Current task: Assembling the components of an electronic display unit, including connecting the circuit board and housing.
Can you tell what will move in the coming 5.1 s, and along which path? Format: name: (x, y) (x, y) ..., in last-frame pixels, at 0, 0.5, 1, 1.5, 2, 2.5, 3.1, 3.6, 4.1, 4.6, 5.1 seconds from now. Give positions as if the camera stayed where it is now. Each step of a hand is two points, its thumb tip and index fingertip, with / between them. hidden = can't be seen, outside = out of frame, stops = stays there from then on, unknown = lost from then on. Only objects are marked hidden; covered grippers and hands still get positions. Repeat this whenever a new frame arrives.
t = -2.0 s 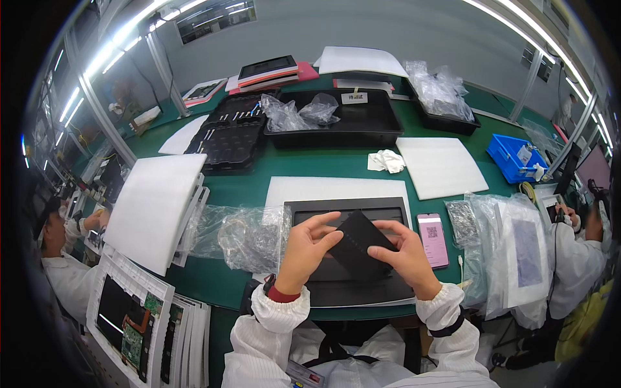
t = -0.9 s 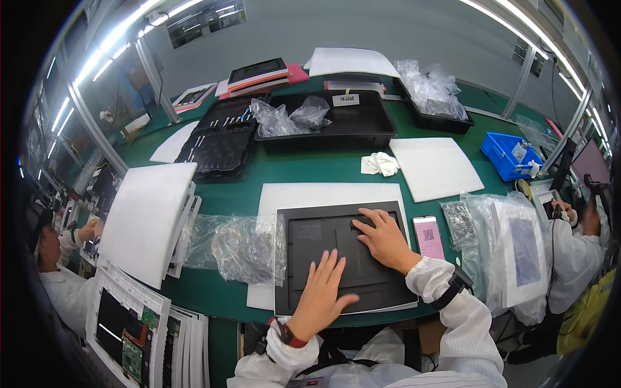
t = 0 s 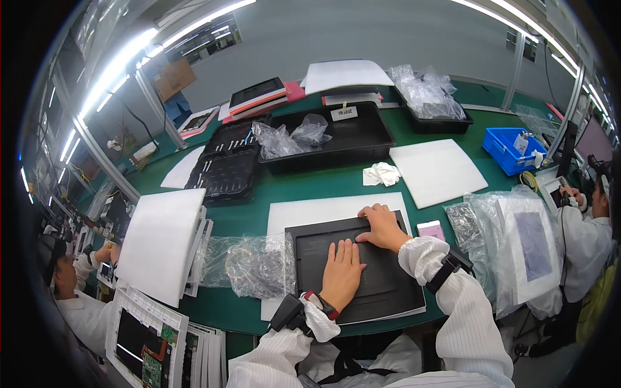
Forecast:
white display frame with screen: hidden hidden hidden (356, 322) (340, 213) (336, 195) (351, 220) (350, 261) stops
clear plastic bag with tape roll: (254, 267) (254, 267) (254, 267) (232, 269) (227, 269) stops
left hand: (364, 265)/(355, 245) (357, 267)/(352, 247) (345, 275)/(342, 254) (269, 283)/(266, 266) (278, 236)/(271, 220) (274, 215)/(272, 206) (267, 227)/(271, 221) (286, 266)/(289, 261) (287, 268)/(289, 257) (289, 274)/(282, 256) (267, 268)/(260, 250)
right hand: (358, 239)/(362, 218) (355, 242)/(360, 215) (356, 258)/(363, 241) (370, 318)/(364, 313) (362, 214)/(356, 197) (405, 184)/(404, 172) (427, 201)/(422, 202) (407, 243)/(409, 245) (414, 247)/(411, 244) (458, 266)/(446, 247) (454, 262)/(442, 242)

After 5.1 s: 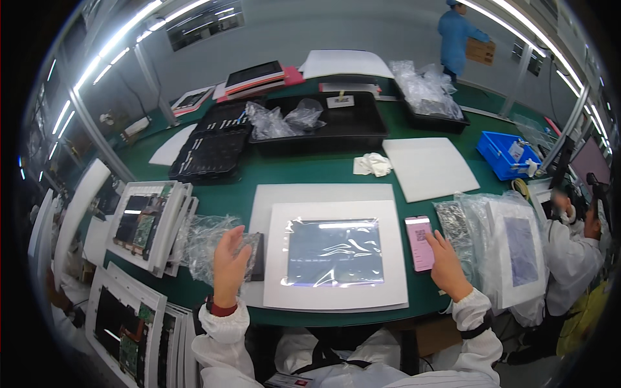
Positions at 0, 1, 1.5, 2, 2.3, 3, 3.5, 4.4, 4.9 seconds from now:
small black CloudCanvas box: (255, 257) (255, 257) (228, 264) (220, 270) (206, 247) (438, 235) (443, 238) (450, 238) (453, 239)
white charging cable: (456, 279) (456, 279) (452, 269) (450, 267) (450, 278) (452, 273) (454, 268) (457, 278) (457, 278)
left hand: (249, 250)/(244, 231) (253, 249)/(232, 216) (219, 239)/(210, 225) (218, 255)/(207, 249) (196, 244)/(185, 236) (436, 245)/(435, 238) (439, 249)/(436, 243) (449, 259)/(446, 244) (413, 287)/(407, 258)
right hand: (440, 259)/(430, 237) (478, 287)/(483, 266) (451, 273)/(456, 269) (452, 269)/(455, 270) (452, 267)/(454, 269) (447, 267)/(443, 268) (444, 268)/(442, 271) (463, 258)/(462, 251) (465, 255)/(467, 250)

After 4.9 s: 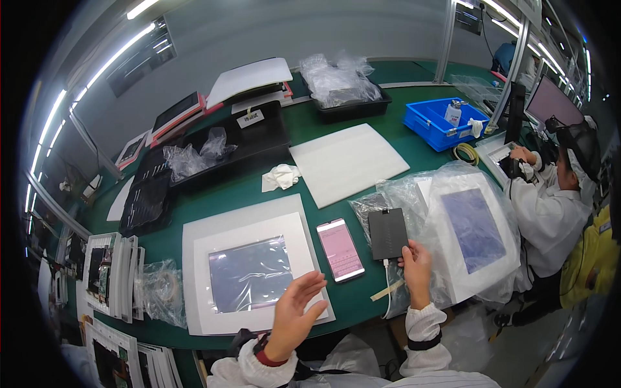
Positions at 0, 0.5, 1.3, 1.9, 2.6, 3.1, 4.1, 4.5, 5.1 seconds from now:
left hand: (326, 303)/(315, 274) (183, 344)/(171, 332) (191, 344)/(184, 334) (192, 332)/(186, 322) (175, 312)/(172, 307) (197, 320)/(196, 318) (198, 318)/(197, 314) (200, 319)/(200, 317) (200, 321)/(201, 319)
right hand: (404, 249)/(408, 241) (348, 241)/(337, 219) (365, 258)/(348, 236) (380, 294)/(379, 282) (355, 282)/(371, 261) (354, 286)/(371, 263) (325, 326)/(338, 288) (326, 322)/(333, 292) (328, 321)/(335, 290)

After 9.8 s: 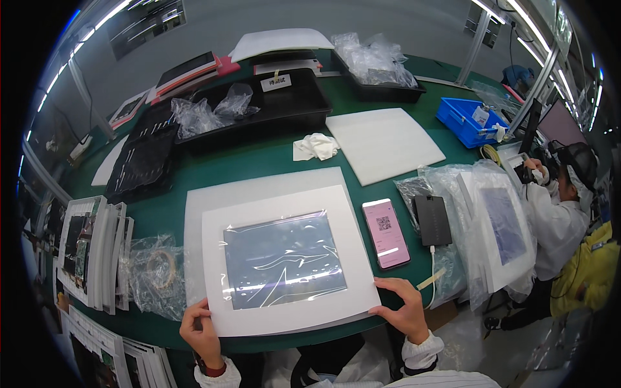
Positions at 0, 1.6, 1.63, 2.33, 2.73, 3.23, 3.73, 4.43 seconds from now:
white display frame with screen: (283, 261) (281, 258) (281, 257) (260, 246) (375, 234) (357, 240) (343, 238) (304, 240)
left hand: (204, 311)/(209, 312) (200, 297)/(193, 278) (200, 296)/(194, 278) (188, 302)/(181, 281) (186, 303)/(177, 286) (192, 311)/(178, 293) (198, 324)/(180, 304) (200, 338)/(179, 318)
right hand: (371, 309)/(380, 281) (368, 277)/(366, 272) (367, 278)/(365, 273) (377, 279)/(356, 275) (379, 294)/(364, 297) (369, 305)/(354, 302) (379, 322)/(340, 293) outside/(349, 344)

